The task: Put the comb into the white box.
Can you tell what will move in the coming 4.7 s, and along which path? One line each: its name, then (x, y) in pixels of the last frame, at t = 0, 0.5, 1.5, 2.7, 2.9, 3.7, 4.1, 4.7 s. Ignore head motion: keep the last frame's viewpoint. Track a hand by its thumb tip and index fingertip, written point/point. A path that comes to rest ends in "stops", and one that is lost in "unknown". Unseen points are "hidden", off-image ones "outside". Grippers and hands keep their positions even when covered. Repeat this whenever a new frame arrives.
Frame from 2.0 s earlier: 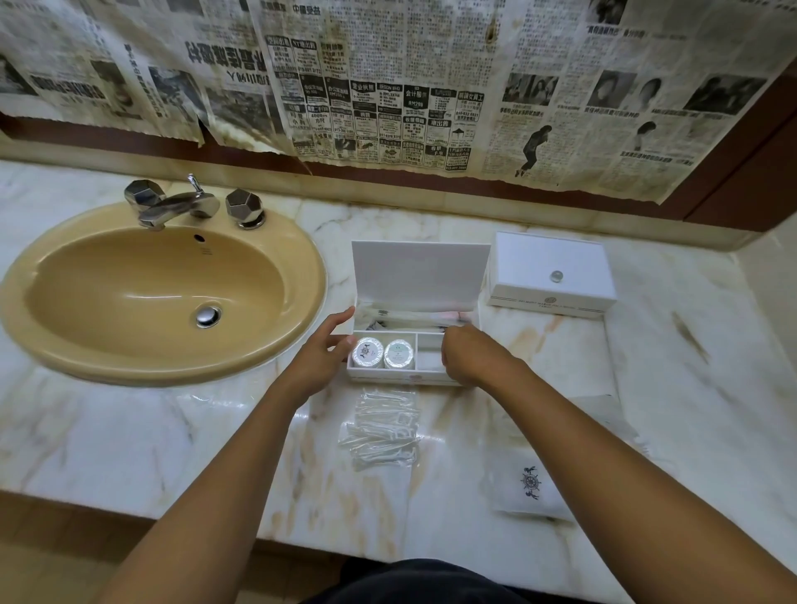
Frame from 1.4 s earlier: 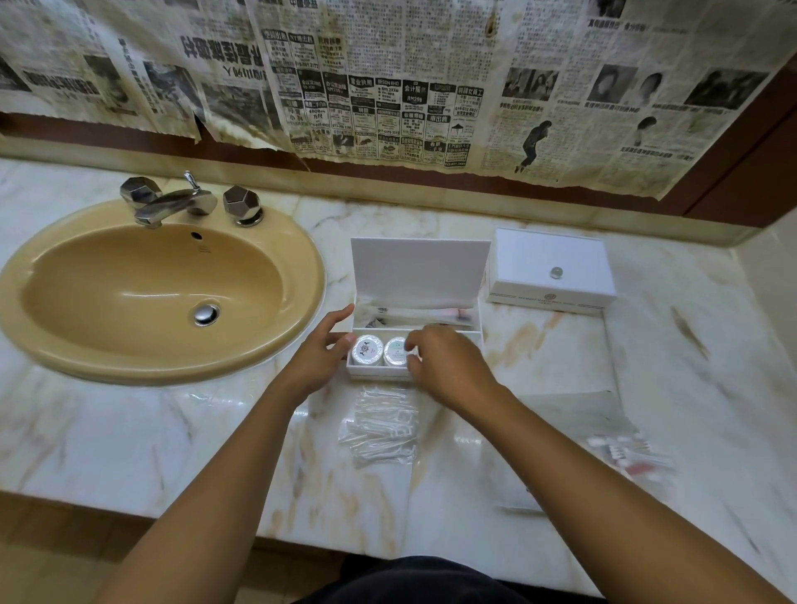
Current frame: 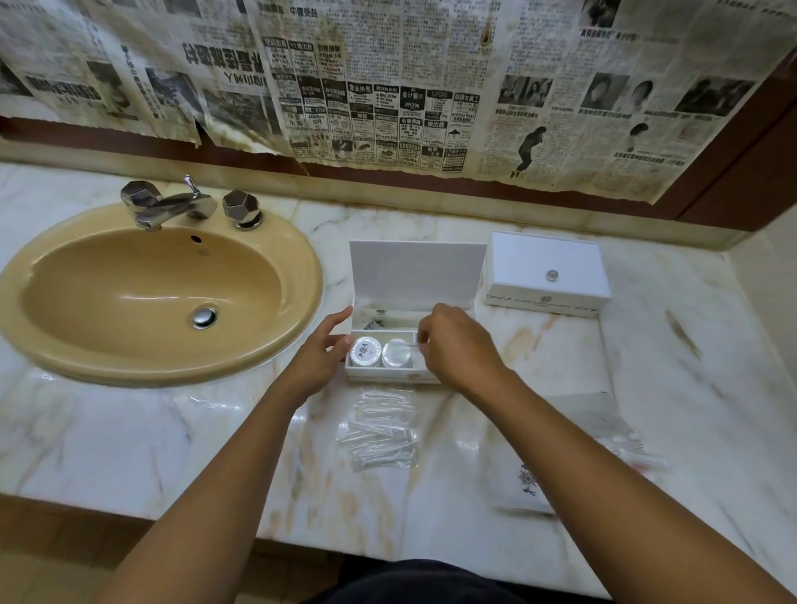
clear-wrapped cotton swabs: (410, 351) (430, 358) hidden (445, 361) (445, 361) hidden hidden hidden
clear-wrapped cotton swabs: hidden hidden hidden (371, 412) (371, 397) (428, 356) hidden hidden
right hand: (434, 337)/(424, 341) (461, 343)/(450, 329) (389, 354)/(381, 346) (392, 403)/(383, 407) (386, 382)/(381, 382) (457, 356)/(446, 366) (424, 347)/(422, 356) (390, 444)/(378, 433)

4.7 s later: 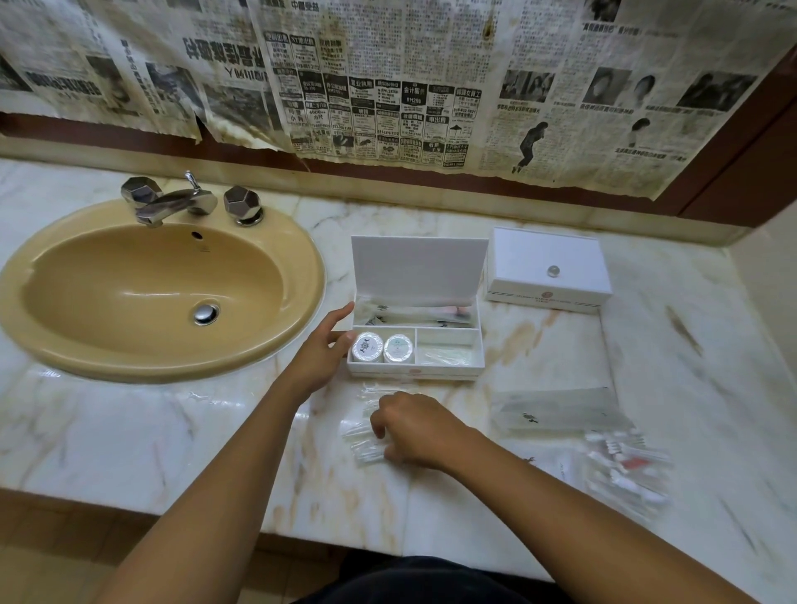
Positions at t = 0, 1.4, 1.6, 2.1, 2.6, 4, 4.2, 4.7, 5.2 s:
clear-wrapped cotton swabs: (370, 448) (429, 346) (430, 352) hidden hidden hidden hidden hidden hidden
clear-wrapped cotton swabs: hidden hidden hidden (380, 442) (380, 442) (425, 346) (431, 354) (425, 352) hidden
right hand: (392, 438)/(380, 428) (452, 328)/(439, 329) (461, 346)/(442, 344) (428, 346)/(447, 366) (371, 387)/(373, 385) (448, 334)/(437, 338) (469, 345)/(457, 360) (449, 346)/(437, 352) (405, 349)/(399, 348)

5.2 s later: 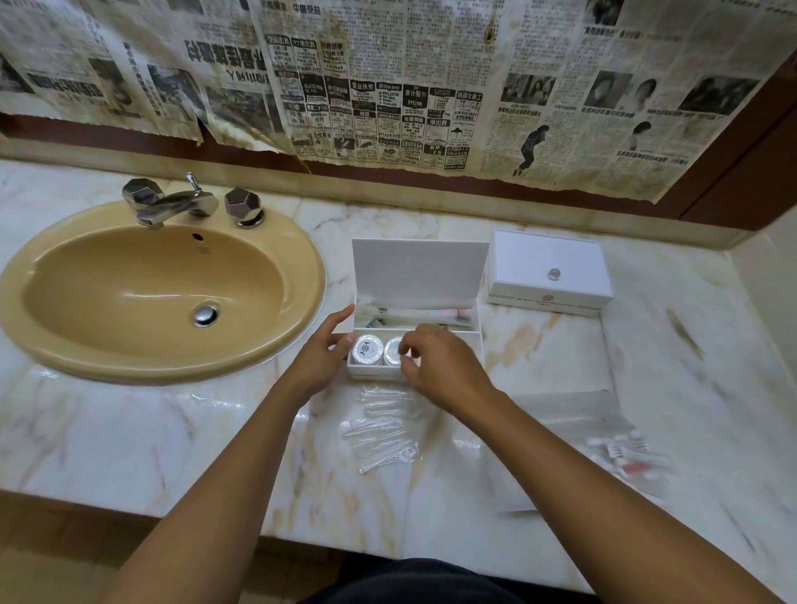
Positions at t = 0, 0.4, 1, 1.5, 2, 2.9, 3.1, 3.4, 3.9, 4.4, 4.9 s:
clear-wrapped cotton swabs: (387, 458) (375, 463) (373, 453) (416, 348) (431, 353) (444, 357) (444, 357) hidden hidden hidden hidden
clear-wrapped cotton swabs: hidden hidden hidden (374, 440) (374, 440) (374, 440) (374, 440) (367, 437) (366, 419) (430, 348) (431, 353)
right hand: (405, 352)/(399, 351) (394, 441)/(376, 434) (398, 439)/(390, 440) (436, 335)/(431, 340) (464, 346)/(454, 351) (375, 387)/(379, 390) (379, 425)/(373, 415) (394, 425)/(384, 426) (386, 406)/(383, 410) (460, 335)/(445, 337) (462, 355)/(447, 358)

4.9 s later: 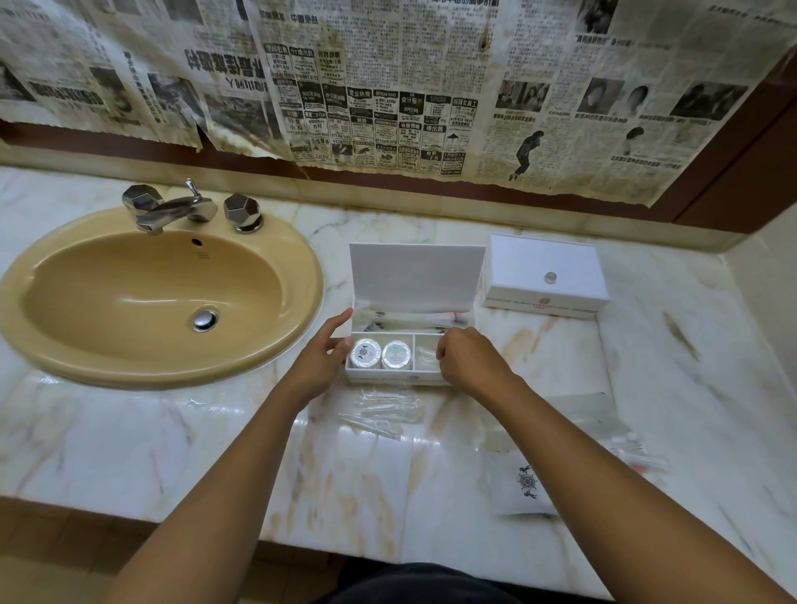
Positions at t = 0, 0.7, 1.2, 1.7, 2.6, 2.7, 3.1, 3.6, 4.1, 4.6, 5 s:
clear-wrapped cotton swabs: (372, 425) (372, 425) (363, 423) (364, 416) (431, 357) (430, 358) hidden hidden hidden hidden hidden
clear-wrapped cotton swabs: hidden hidden hidden (370, 442) (370, 442) (370, 442) (370, 442) (370, 442) (360, 439) (376, 365) (427, 354)
right hand: (459, 358)/(445, 361) (409, 348)/(410, 356) (385, 425)/(378, 420) (385, 414)/(380, 413) (466, 355)/(454, 343) (465, 355)/(451, 347) (428, 355)/(435, 377) (377, 383)/(377, 383) (386, 434)/(375, 429) (393, 362)/(386, 359) (454, 345)/(442, 346)

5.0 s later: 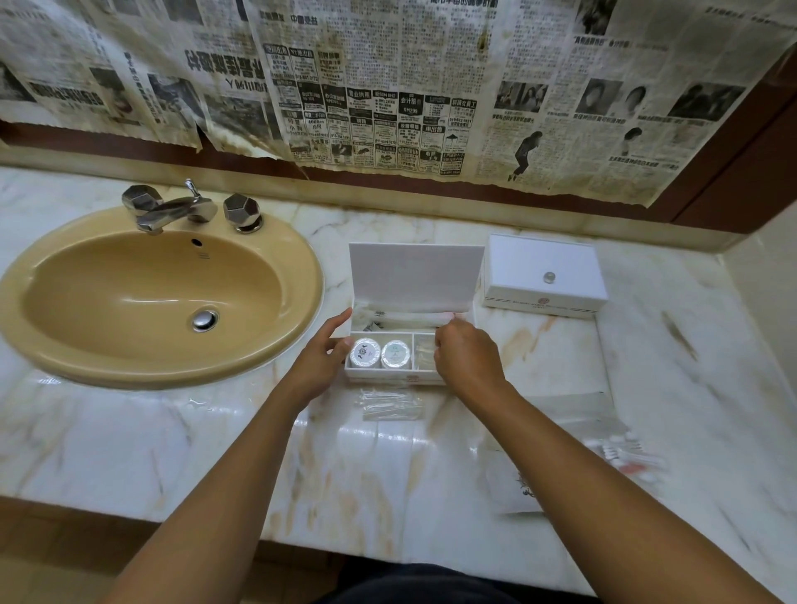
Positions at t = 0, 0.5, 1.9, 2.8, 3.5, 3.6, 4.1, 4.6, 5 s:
clear-wrapped cotton swabs: (391, 408) (391, 408) (372, 401) (422, 354) hidden hidden hidden hidden hidden
right hand: (454, 345)/(442, 346) (424, 350)/(440, 373) (382, 391)/(376, 395) (446, 358)/(437, 360) (388, 368)/(388, 374) (386, 386)/(386, 388) (407, 411)/(395, 408) (399, 406)/(393, 403) (402, 402)/(389, 398)

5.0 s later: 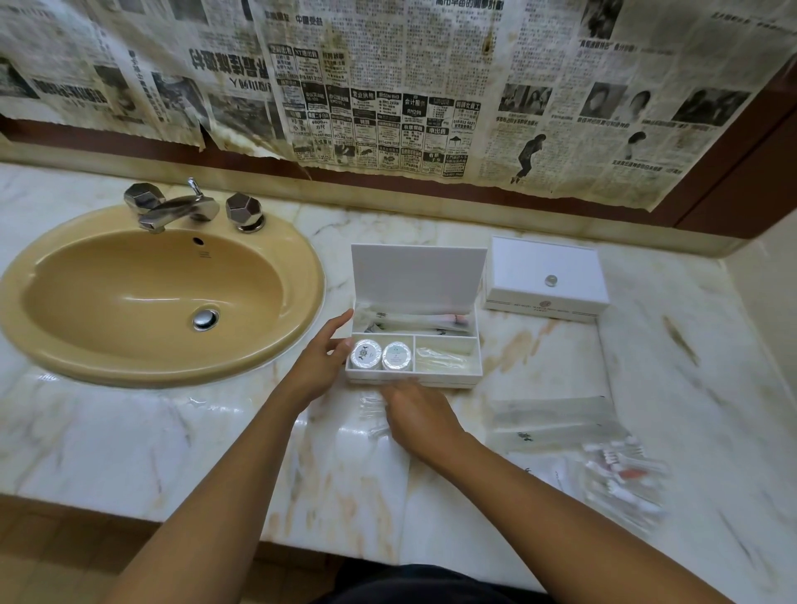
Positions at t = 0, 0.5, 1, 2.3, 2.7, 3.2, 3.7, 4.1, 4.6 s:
clear-wrapped cotton swabs: (375, 406) (375, 408) (402, 341) (444, 360) hidden hidden hidden hidden hidden
clear-wrapped cotton swabs: hidden hidden (390, 429) (390, 429) (376, 430) (373, 394) (427, 357) (422, 357) (444, 359)
right hand: (402, 404)/(390, 399) (402, 401)/(394, 401) (423, 342)/(424, 348) (390, 397)/(383, 390) (399, 425)/(393, 427) (384, 379)/(383, 386) (453, 358)/(438, 362) (432, 361)/(440, 379) (381, 394)/(381, 397)

